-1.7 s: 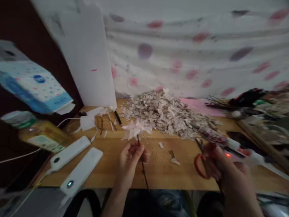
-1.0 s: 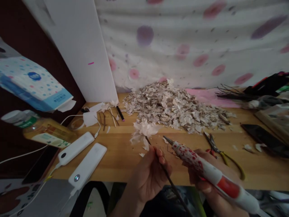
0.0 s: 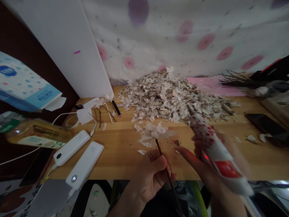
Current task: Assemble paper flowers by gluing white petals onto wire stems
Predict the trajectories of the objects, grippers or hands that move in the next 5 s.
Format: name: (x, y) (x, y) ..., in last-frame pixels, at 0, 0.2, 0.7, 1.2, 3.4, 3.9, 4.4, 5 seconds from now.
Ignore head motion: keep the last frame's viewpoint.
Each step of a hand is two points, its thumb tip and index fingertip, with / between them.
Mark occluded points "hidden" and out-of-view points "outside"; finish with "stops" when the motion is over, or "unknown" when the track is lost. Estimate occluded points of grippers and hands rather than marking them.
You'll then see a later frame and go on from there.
white paper flower with pink center on a stem: (155, 135) (162, 141) (167, 143) (161, 147) hidden hidden (236, 130) (241, 104)
white and red hot glue gun: (216, 153) (211, 142) (213, 140) (220, 154) hidden hidden (217, 151) (219, 147)
left hand: (164, 158)/(166, 163) (176, 169)/(173, 169) (179, 172)/(177, 173) (177, 164)/(172, 161) unknown
right hand: (178, 146)/(193, 146) (176, 133)/(190, 137) (181, 131)/(194, 136) (181, 145)/(195, 146) unknown

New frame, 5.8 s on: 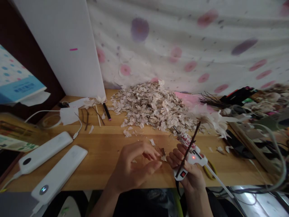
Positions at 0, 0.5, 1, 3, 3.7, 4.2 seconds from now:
white paper flower with pink center on a stem: (204, 121) (208, 122) (202, 122) (196, 118) (194, 126) (193, 136)
white and red hot glue gun: (191, 154) (191, 155) (189, 153) (196, 151) hidden hidden
left hand: (159, 160)/(158, 163) (150, 155)/(157, 184) (133, 143)/(143, 153) unknown
right hand: (183, 163)/(185, 157) (185, 166)/(185, 159) (182, 165)/(183, 158) (181, 146)/(188, 147) unknown

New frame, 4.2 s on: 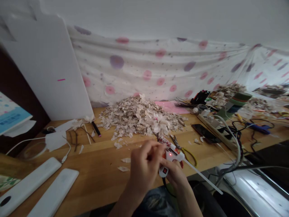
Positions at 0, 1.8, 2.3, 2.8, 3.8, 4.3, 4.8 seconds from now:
white paper flower with pink center on a stem: (159, 128) (131, 129) (129, 132) (132, 132) (138, 134) stops
white and red hot glue gun: hidden (161, 150) (162, 152) (159, 151) (154, 148) (156, 149) (158, 146)
left hand: (166, 145)/(168, 150) (141, 137)/(139, 147) (135, 143)/(135, 144) (137, 146)/(137, 145) (140, 149)/(144, 155) stops

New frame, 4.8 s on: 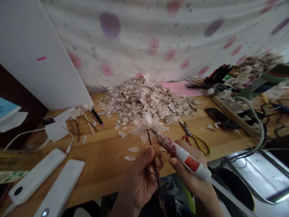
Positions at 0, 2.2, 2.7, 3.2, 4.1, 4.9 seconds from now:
white paper flower with pink center on a stem: (148, 128) (127, 118) (92, 127) (105, 127) (135, 139) (138, 146)
white and red hot glue gun: (182, 155) (214, 131) stops
white paper petal: (133, 149) (133, 149) (133, 149) (134, 149) (144, 136) (148, 142)
left hand: (153, 150)/(157, 155) (134, 133)/(134, 140) (109, 140)/(104, 145) (116, 142)/(115, 148) (145, 168)/(144, 173) (151, 179)/(147, 182)
right hand: (165, 156)/(174, 162) (209, 142)/(218, 149) (161, 146)/(161, 147) (138, 149)/(138, 151) (145, 137)/(146, 139) (147, 139)/(147, 142)

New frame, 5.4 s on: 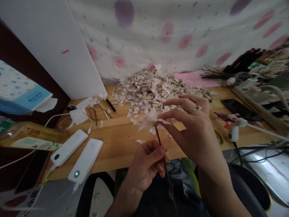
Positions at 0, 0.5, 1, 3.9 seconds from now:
white paper flower with pink center on a stem: (154, 123) (154, 122) (156, 122) (145, 131)
left hand: (167, 146)/(160, 153) (165, 143)/(161, 151) (165, 142)/(162, 152) (148, 134)/(145, 136)
right hand: (165, 117)/(160, 120) (163, 116)/(165, 117) (177, 113)/(178, 112) (197, 126)/(173, 124)

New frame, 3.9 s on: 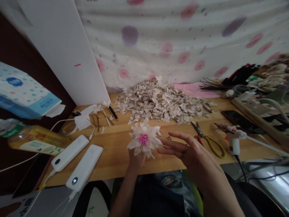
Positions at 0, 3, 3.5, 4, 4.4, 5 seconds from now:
white paper flower with pink center on a stem: (144, 140) (144, 117) (135, 125) (159, 133) (166, 137) (177, 124)
left hand: (148, 143)/(145, 144) (146, 129)/(150, 128) (134, 130)/(135, 127) (157, 139)/(156, 138) (164, 143)/(157, 123) (155, 134)/(158, 134)

